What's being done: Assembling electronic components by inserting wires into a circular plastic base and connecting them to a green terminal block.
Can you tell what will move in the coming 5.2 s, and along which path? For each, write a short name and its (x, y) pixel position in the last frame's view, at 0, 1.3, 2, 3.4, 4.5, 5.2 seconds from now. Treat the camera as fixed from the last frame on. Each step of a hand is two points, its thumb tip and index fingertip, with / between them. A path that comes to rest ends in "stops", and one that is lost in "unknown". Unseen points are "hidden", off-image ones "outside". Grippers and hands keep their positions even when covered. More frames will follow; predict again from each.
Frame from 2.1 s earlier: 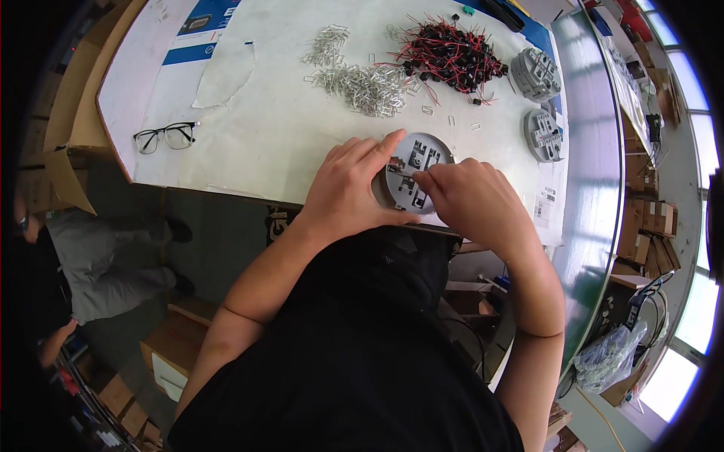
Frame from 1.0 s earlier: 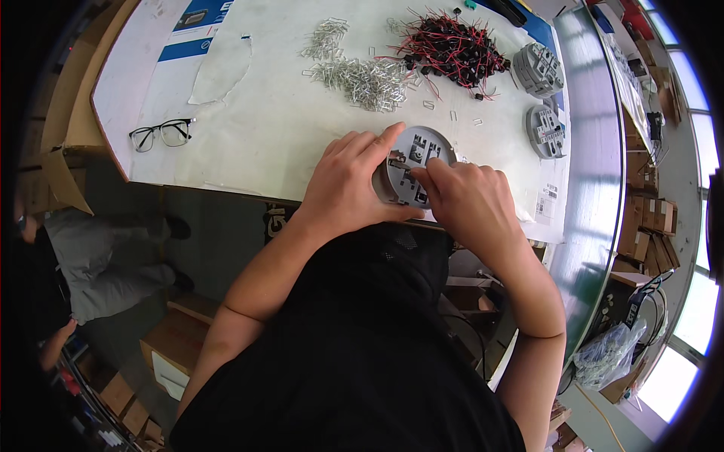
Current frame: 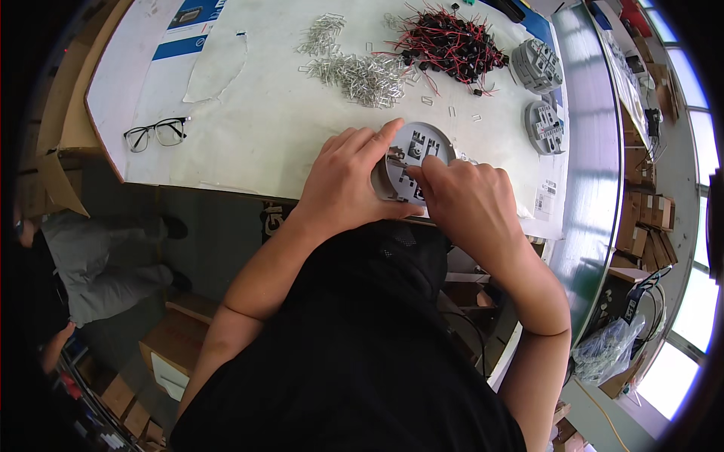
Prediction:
round gray plastic base: (415, 163) (661, 191) (610, 283) stops
round gray plastic base: (545, 127) (545, 127) (548, 128) (406, 165) stops
flathead screwdriver: (406, 167) hidden hidden (439, 108) (439, 112) (447, 120)
green terminal block: hidden hidden (363, 128) hidden (395, 129) (375, 125)
left hand: (418, 212)/(398, 120) (417, 133)/(419, 121) (391, 191)/(371, 114) (402, 201)/(399, 117) (403, 198)/(400, 118) (386, 142)/(376, 112)
right hand: (416, 177)/(433, 182) (613, 156)/(618, 150) (549, 138)/(549, 155) (417, 132)/(433, 126) (412, 132)/(436, 143) (426, 119)/(434, 139)

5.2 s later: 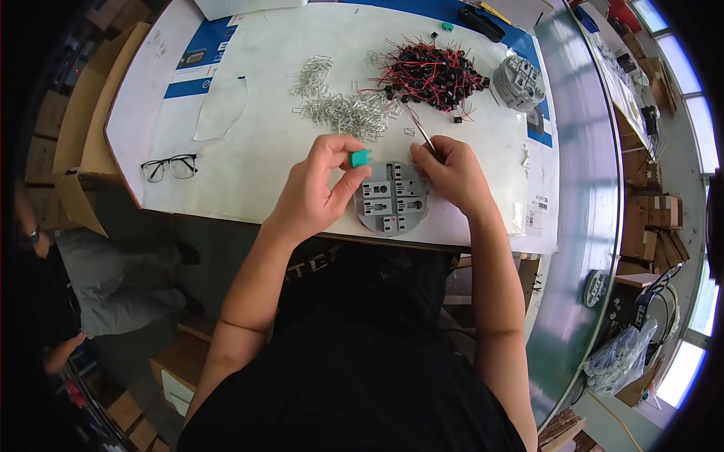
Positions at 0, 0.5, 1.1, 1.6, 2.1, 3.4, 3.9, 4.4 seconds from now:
round gray plastic base: (391, 198) (399, 200) (399, 190) (399, 190) (399, 190) (398, 185) (403, 188) (385, 201)
flathead screwdriver: (432, 147) (448, 142) (513, 148) (489, 130) (478, 173) (468, 191) hidden hidden
green terminal block: (360, 158) (382, 158) (408, 158) (408, 158) hidden (411, 159) (419, 206) (409, 198)
black buzzer with wires: (458, 119) (458, 119) (471, 144) (496, 147) (442, 169) (414, 189) hidden hidden
left hand: (369, 174)/(360, 146) (394, 179)/(394, 161) (413, 167)/(416, 132) (379, 164)/(378, 136) (427, 183)/(426, 152) (401, 198)/(396, 182) (411, 228)/(417, 149) (387, 240)/(380, 149)
right hand: (412, 149)/(421, 166) (428, 142)/(434, 151) (488, 144)/(485, 141) (481, 132)/(482, 126) (450, 164)/(441, 157) (457, 161)/(427, 186) (501, 163)/(487, 194) (403, 207)/(426, 214)

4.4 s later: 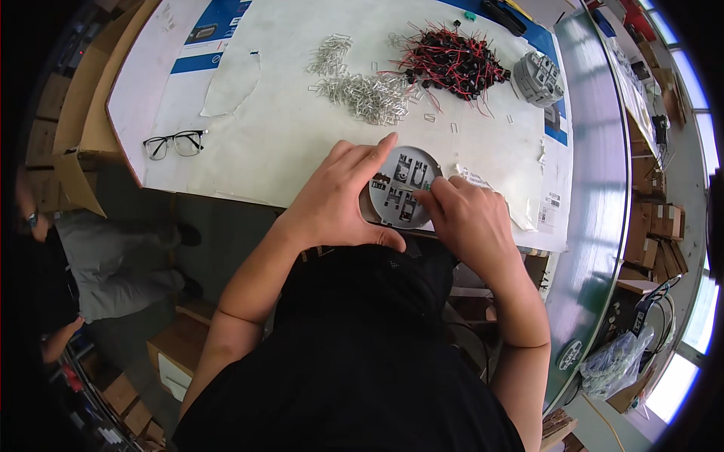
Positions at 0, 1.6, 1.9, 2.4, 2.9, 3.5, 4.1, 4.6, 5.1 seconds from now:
round gray plastic base: (404, 188) hidden (403, 186) (407, 182) (416, 173) stops
flathead screwdriver: hidden (403, 198) (402, 195) (418, 200) (416, 186) stops
green terminal block: (428, 186) hidden hidden (432, 188) (441, 177) (441, 177) (441, 179) (440, 180) hidden

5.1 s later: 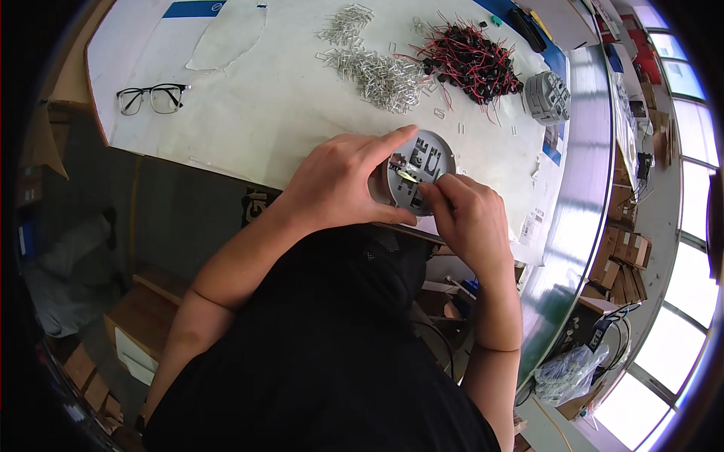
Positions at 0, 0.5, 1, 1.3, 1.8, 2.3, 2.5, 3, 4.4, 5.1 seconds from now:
round gray plastic base: (419, 171) (417, 171) (417, 171) (416, 171) (415, 170) (412, 160) (585, 190) (590, 260) stops
round gray plastic base: (550, 97) (550, 97) (550, 97) (550, 97) (550, 97) (550, 97) (550, 97) (550, 97) (406, 170) (407, 173)
flathead screwdriver: (417, 182) (415, 176) (406, 170) (408, 170) (410, 175) hidden hidden hidden hidden (498, 141)
green terminal block: hidden hidden hidden hidden hidden hidden hidden (345, 123) (401, 138) hidden
left hand: (406, 220)/(416, 128) (404, 219)/(414, 130) (410, 220)/(421, 125) (410, 222)/(418, 125) (406, 219)/(414, 124) (370, 145)/(379, 131) (365, 131)/(375, 123) (342, 134)/(351, 113) (386, 206)/(412, 134) (392, 209)/(415, 133)
right hand: (425, 188)/(444, 203) (419, 184)/(437, 198) (423, 181)/(441, 191) (422, 179)/(440, 189) (420, 182)/(434, 190) (406, 193)/(424, 175) (589, 197)/(592, 194) (535, 119)/(569, 99) (457, 178)/(467, 146) (469, 146)/(470, 143)

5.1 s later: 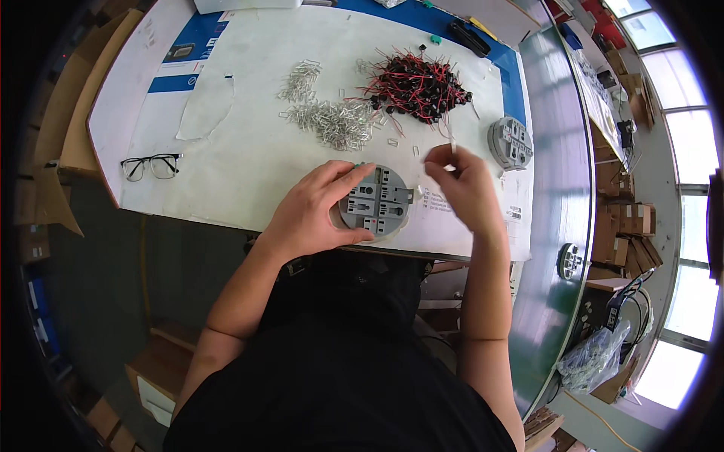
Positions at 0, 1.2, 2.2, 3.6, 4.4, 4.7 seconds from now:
flathead screwdriver: (454, 153) (416, 159) (425, 161) (422, 121) (435, 191) (435, 201)
green terminal block: hidden hidden (374, 166) (389, 176) stops
black buzzer with wires: hidden hidden hidden (404, 118) (394, 193) (389, 199)
left hand: (367, 235)/(372, 165) (366, 233)/(374, 167) (369, 178)/(374, 157) (383, 173)/(380, 150) (377, 197)/(380, 186) (377, 203)/(377, 192)
right hand: (428, 164)/(429, 161) (388, 170)/(400, 174) (397, 164)/(400, 174) (407, 133)/(413, 138) (387, 204)/(395, 184) (386, 212)/(393, 196)

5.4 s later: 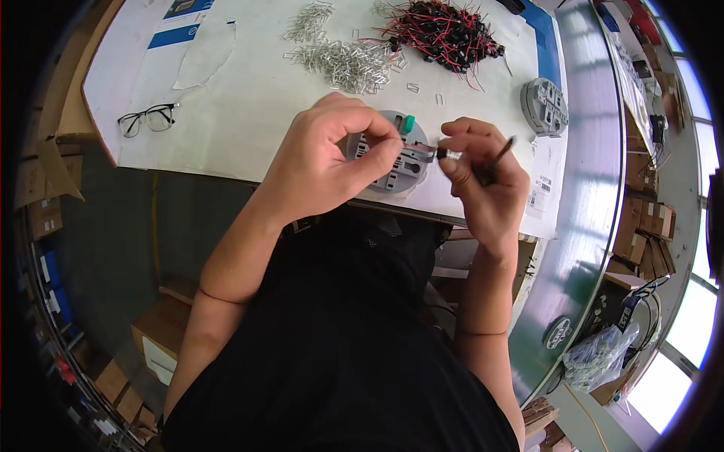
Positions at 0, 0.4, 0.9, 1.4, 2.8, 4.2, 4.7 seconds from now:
round gray plastic base: (391, 153) (398, 151) (402, 153) (424, 161) (410, 151) stops
flathead screwdriver: (489, 167) (430, 167) (490, 186) (511, 162) (404, 155) (397, 151) (394, 152)
black buzzer with wires: (441, 153) (407, 160) hidden hidden hidden hidden hidden
left hand: (394, 149)/(388, 145) (390, 167)/(390, 156) (405, 162)/(399, 153) (415, 191)/(454, 119) (388, 194)/(389, 107) stops
right hand: (432, 163)/(439, 144) (422, 173)/(423, 164) (516, 160)/(472, 191) (565, 143)/(510, 173) (412, 162)/(429, 178) (411, 158)/(426, 167) (407, 160)/(430, 171)

